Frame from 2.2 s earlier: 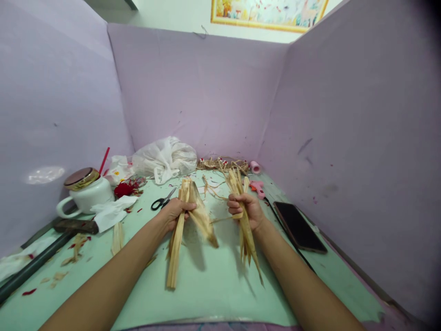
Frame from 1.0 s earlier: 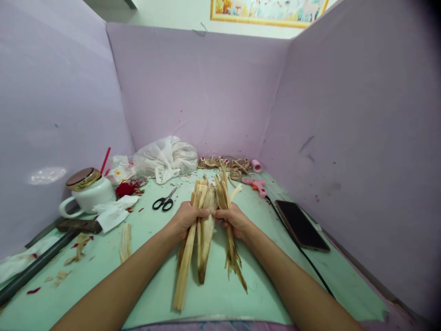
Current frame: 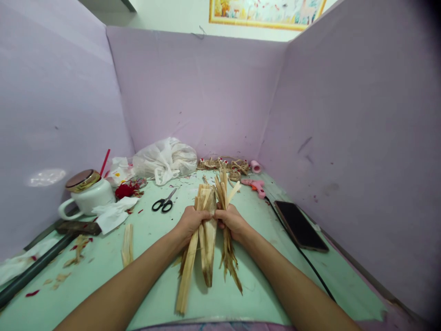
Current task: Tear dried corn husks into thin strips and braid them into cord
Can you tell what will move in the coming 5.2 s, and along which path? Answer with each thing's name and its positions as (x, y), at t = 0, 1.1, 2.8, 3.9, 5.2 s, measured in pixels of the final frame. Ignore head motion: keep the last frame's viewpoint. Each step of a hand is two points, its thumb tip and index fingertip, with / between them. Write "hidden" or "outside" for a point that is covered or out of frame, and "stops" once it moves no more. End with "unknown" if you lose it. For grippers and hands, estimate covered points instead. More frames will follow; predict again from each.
right hand: (214, 217)/(216, 214) (216, 211)/(220, 205) (222, 208)/(223, 201) (220, 203)/(225, 203) (214, 206)/(217, 210)

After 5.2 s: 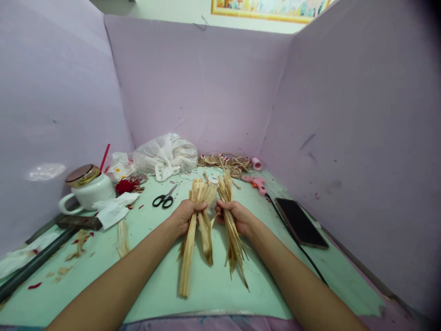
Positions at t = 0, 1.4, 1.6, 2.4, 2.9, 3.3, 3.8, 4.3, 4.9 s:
bundle of thin corn husk strips: (229, 218) (262, 202) (239, 212) (227, 218) (229, 217) (236, 211) (257, 201) (249, 204) (229, 219)
left hand: (208, 206)/(210, 205) (203, 204)/(200, 204) (207, 205)/(205, 208) (212, 213)/(215, 212) (211, 211)/(211, 209) (209, 212)/(207, 210) (206, 210)/(202, 207) (206, 210)/(203, 208) (211, 211)/(211, 209)
right hand: (215, 202)/(218, 206) (252, 180)/(252, 181) (227, 192)/(230, 196) (210, 210)/(218, 209) (213, 206)/(220, 202) (223, 199)/(229, 195) (250, 186)/(251, 182) (242, 187)/(243, 187) (212, 208)/(215, 208)

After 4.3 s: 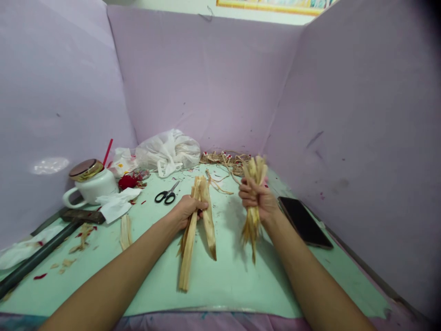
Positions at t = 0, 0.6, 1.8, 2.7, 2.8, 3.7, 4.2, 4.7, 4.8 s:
bundle of thin corn husk strips: (253, 202) (232, 216) (231, 216) (270, 200) (252, 202) (228, 218) (226, 218) (246, 207) (253, 203)
right hand: (246, 184)/(247, 184) (214, 205)/(217, 205) (216, 203)/(214, 201) (259, 179)/(255, 180) (240, 190)/(240, 190) (214, 209)/(212, 202) (215, 210)/(212, 203) unknown

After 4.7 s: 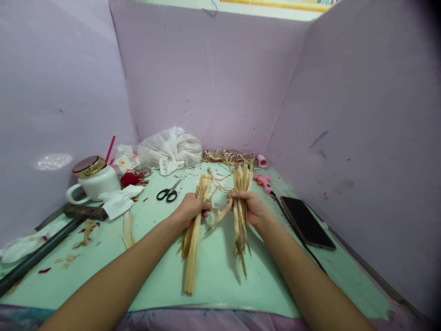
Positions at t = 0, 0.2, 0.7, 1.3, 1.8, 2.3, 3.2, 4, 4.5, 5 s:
bundle of wider corn husk pieces: (197, 218) (195, 215) (198, 217) (199, 219) (195, 215) (192, 211) (157, 153) (148, 216) (194, 213) (192, 216)
bundle of thin corn husk strips: (248, 206) (255, 202) (231, 214) (224, 218) (219, 219) (228, 215) (234, 205) (235, 209) (231, 211) (229, 213)
broad dried corn husk leaf: hidden hidden hidden hidden hidden (208, 218) (220, 217) (221, 213) (216, 215) (209, 218)
small pale corn husk piece: (128, 230) (128, 230) (128, 230) (128, 230) (128, 230) (128, 230) (128, 230) (125, 258) hidden hidden

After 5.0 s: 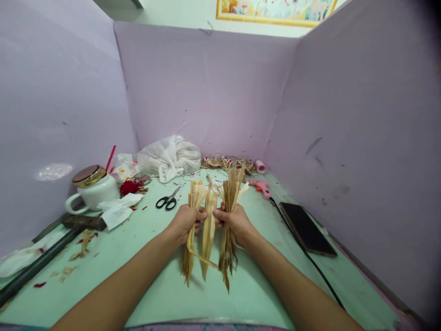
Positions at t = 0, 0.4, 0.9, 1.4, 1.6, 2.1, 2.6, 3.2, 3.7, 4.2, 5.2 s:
broad dried corn husk leaf: (209, 226) (212, 230) (207, 226) (207, 227) (207, 228) (209, 229) (211, 222) (212, 221) (213, 221) (207, 213) (208, 229)
left hand: (209, 216)/(204, 214) (213, 222)/(213, 217) (212, 216)/(209, 214) (212, 214)/(208, 216) (214, 215)/(209, 217) (214, 218)/(211, 217) (209, 212)/(205, 214) (208, 212)/(203, 211) (208, 213)/(204, 211) (203, 209)/(199, 207) (209, 216)/(205, 215)
right hand: (212, 212)/(222, 211) (208, 215)/(209, 218) (212, 216)/(218, 212) (211, 217)/(216, 217) (213, 218)/(217, 217) (214, 219)/(216, 221) (217, 210)/(218, 211) (221, 209)/(221, 208) (221, 208)/(220, 210) unknown

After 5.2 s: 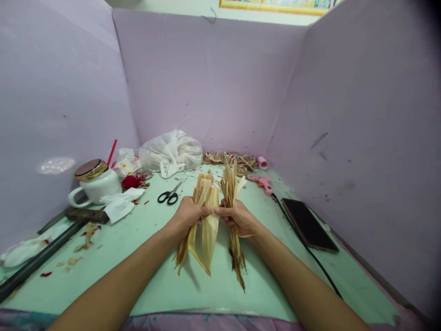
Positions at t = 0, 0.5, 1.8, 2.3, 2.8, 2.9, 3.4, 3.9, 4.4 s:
bundle of thin corn husk strips: (232, 219) (230, 220) hidden (257, 203) (237, 214) (233, 217) (231, 220) stops
broad dried corn husk leaf: (209, 223) (210, 225) (211, 214) (204, 214) (208, 224) (208, 225) (211, 225) stops
left hand: (211, 211)/(207, 210) (213, 214)/(210, 213) (207, 205)/(201, 203) (203, 204)/(198, 203) (210, 208)/(204, 207) (213, 211)/(208, 210) (215, 216)/(213, 215) stops

